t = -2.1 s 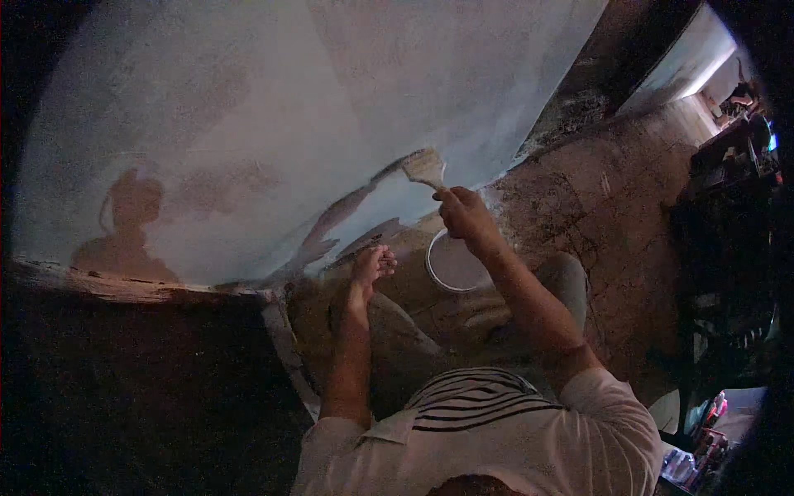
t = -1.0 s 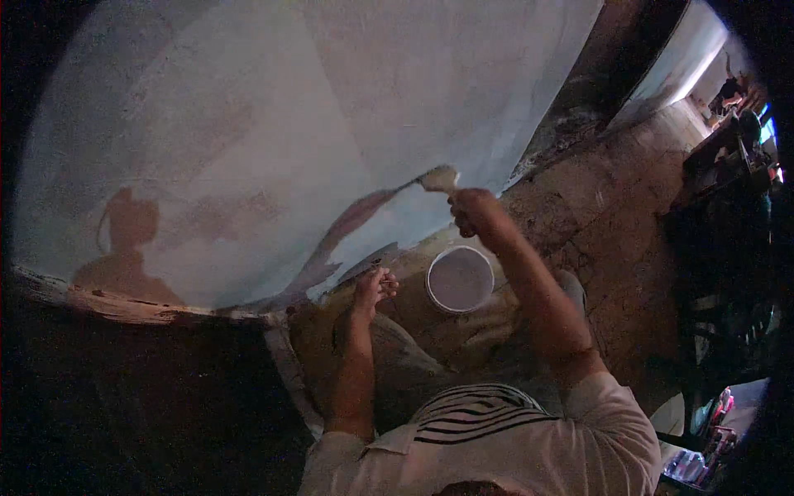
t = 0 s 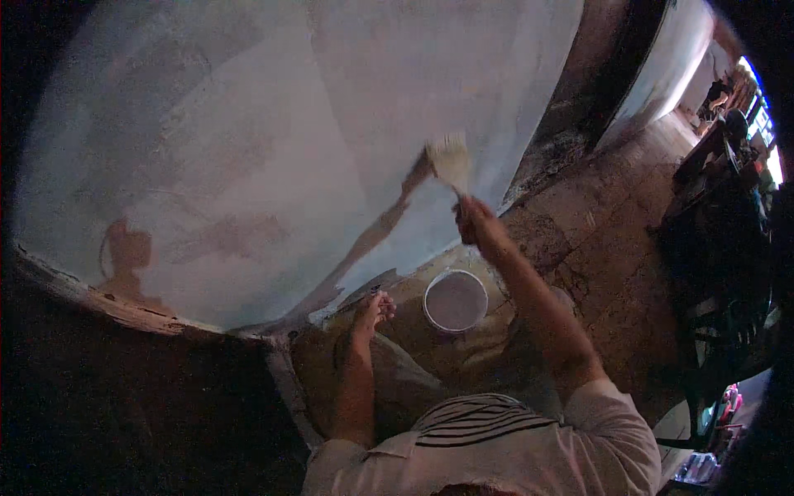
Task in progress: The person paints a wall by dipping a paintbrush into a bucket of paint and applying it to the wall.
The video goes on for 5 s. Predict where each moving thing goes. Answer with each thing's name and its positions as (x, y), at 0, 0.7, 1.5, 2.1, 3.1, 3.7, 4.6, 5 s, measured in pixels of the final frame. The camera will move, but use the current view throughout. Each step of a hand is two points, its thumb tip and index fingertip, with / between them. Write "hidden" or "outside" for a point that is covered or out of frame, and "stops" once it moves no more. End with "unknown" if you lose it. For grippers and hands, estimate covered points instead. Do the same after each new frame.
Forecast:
wide paintbrush with pale handle: (452, 167) (491, 48) (483, 211) (512, 138) (462, 296) (404, 325) (404, 328) (389, 332)
white paint bucket: (455, 301) (455, 301) (455, 301) (455, 301) (450, 305) (406, 335) (394, 339) (391, 334)
left hand: (381, 291)/(388, 297) (380, 292)/(387, 297) (372, 307)/(376, 310) (406, 317)/(408, 320) (428, 325)/(415, 330) (387, 346)/(375, 344) (379, 350)/(366, 345) (365, 343)/(356, 340)
right hand: (470, 198)/(458, 210) (545, 76)/(523, 92) (495, 219)/(489, 230) (549, 168)/(533, 176) (474, 295)/(480, 299) (416, 333)/(419, 332) (410, 332)/(407, 325) (391, 336)/(394, 333)

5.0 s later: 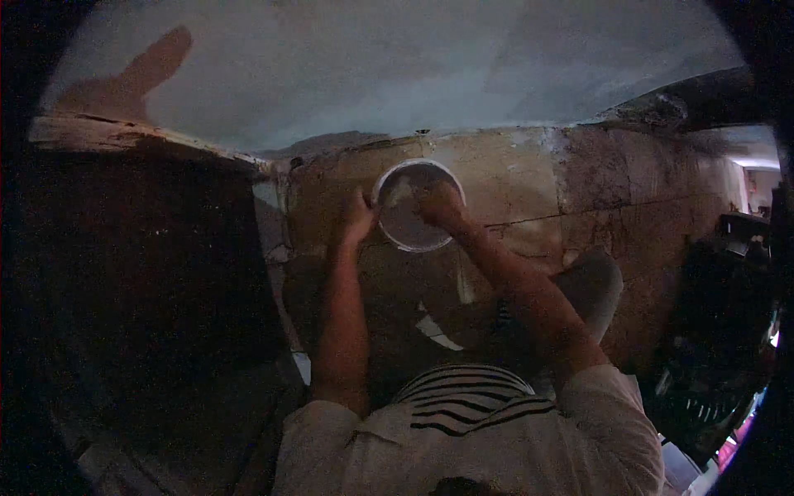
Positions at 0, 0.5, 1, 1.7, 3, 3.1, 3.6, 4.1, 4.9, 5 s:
wide paintbrush with pale handle: (404, 198) (395, 201) (413, 190) (481, 114) (461, 121) (482, 121) (485, 124) (496, 114) (464, 136) (437, 140)
white paint bucket: (418, 205) (383, 211) stops
left hand: (371, 205)/(360, 198) (346, 211)/(336, 209) (346, 216)/(331, 199) (317, 167)/(300, 175) (294, 155)/(299, 164) (296, 151)/(302, 160) (299, 149)/(304, 159) (308, 147)/(314, 156) (307, 150)/(311, 161) (313, 145)/(317, 156)
right hand: (407, 205)/(410, 202) (424, 230)/(426, 232) (439, 216)/(433, 222) (489, 131)/(488, 140) (474, 138)/(474, 150) (489, 141)/(486, 152) (491, 144)/(487, 156) (509, 128)/(508, 141) (466, 153)/(470, 154) (442, 166)/(446, 165)

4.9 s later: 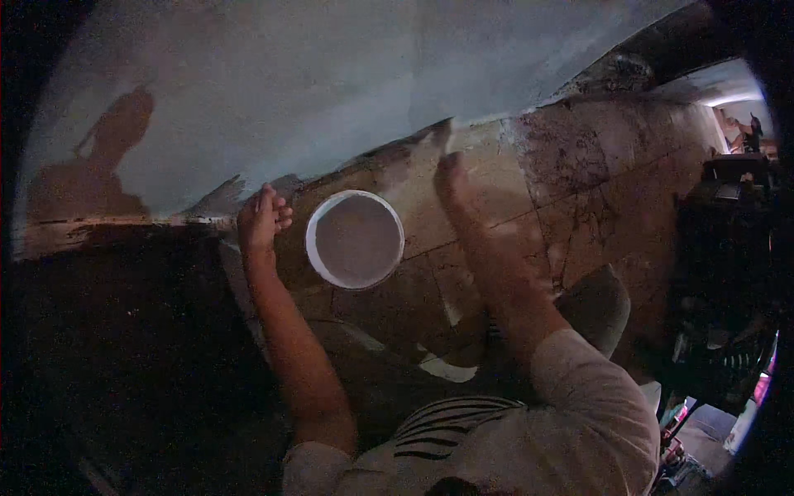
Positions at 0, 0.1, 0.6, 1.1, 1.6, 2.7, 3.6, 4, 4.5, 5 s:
wide paintbrush with pale handle: (448, 139) (418, 148) (456, 136) (451, 137) (420, 112) (438, 93) outside (436, 77) hidden (439, 6)
left hand: (276, 180)/(284, 190) (282, 175)/(289, 185) (284, 174)/(292, 185) (288, 170)/(297, 180) (280, 171)/(290, 181) (315, 162)/(320, 172) (287, 204)/(299, 209) (305, 197)/(312, 199) (314, 196)/(312, 203) (321, 200)/(320, 208)
right hand: (452, 157)/(456, 157) (427, 174)/(433, 173) (488, 150)/(492, 148) (474, 151)/(479, 150) (437, 125)/(435, 138) (456, 115)/(455, 127) (466, 47)/(449, 61) (444, 101)/(437, 120) unknown

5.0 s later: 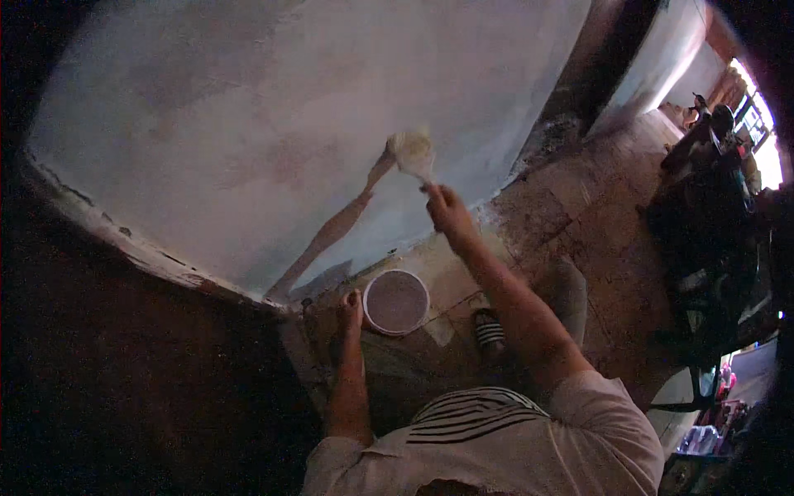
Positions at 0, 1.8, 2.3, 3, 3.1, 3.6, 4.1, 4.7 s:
wide paintbrush with pale handle: (416, 157) (392, 297) (379, 300) (395, 302) (387, 307) (390, 262) (399, 148) (389, 182)
right hand: (431, 186)/(421, 193) (387, 313)/(389, 309) (390, 308)/(388, 300) (413, 314)/(417, 313) (406, 313)/(410, 314) (408, 276)/(410, 283) (423, 162)/(422, 176) (410, 209)/(403, 215)

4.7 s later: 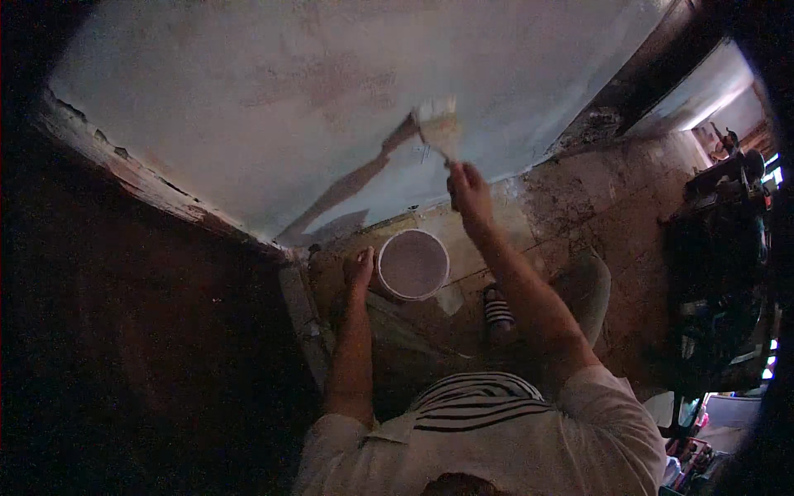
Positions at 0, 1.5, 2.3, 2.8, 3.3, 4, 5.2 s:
wide paintbrush with pale handle: (440, 133) (450, 110) outside (455, 19) (463, 91) (422, 155) (393, 172)
right hand: (458, 165)/(448, 171) (468, 146)/(457, 153) (532, 8)/(522, 27) (482, 72)/(462, 81) (483, 123)/(481, 127) (437, 182)/(427, 193) (412, 196)/(406, 211)

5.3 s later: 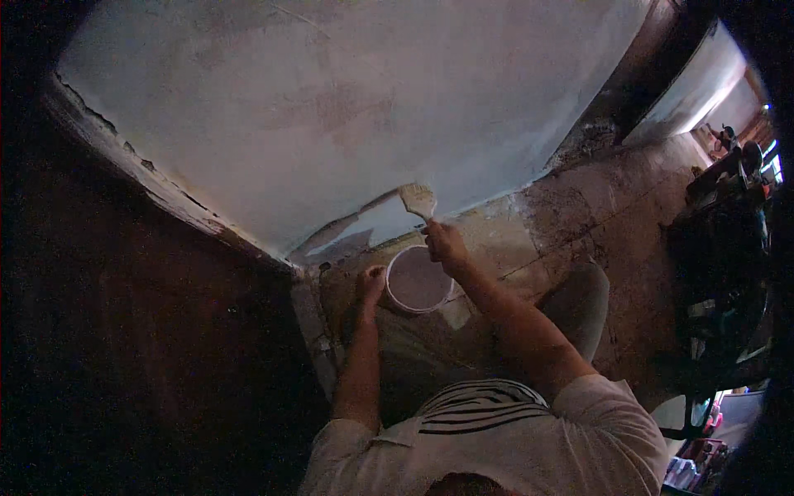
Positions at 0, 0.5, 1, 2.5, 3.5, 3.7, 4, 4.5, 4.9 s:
wide paintbrush with pale handle: (421, 203) (451, 102) (444, 197) (443, 228) (440, 178) (432, 220) (427, 219) (438, 167) (430, 223)
left hand: (389, 263)/(386, 263) (388, 266)/(385, 267) (388, 276)/(385, 269) (363, 218)/(365, 219) (351, 218)/(357, 221) stops
right hand: (437, 218)/(433, 228) (476, 136)/(461, 153) (451, 217)/(446, 229) (443, 236)/(441, 243) (456, 207)/(447, 211) (443, 231)/(439, 236) (430, 225)/(430, 234) (452, 196)/(442, 204) (439, 237)/(435, 245)

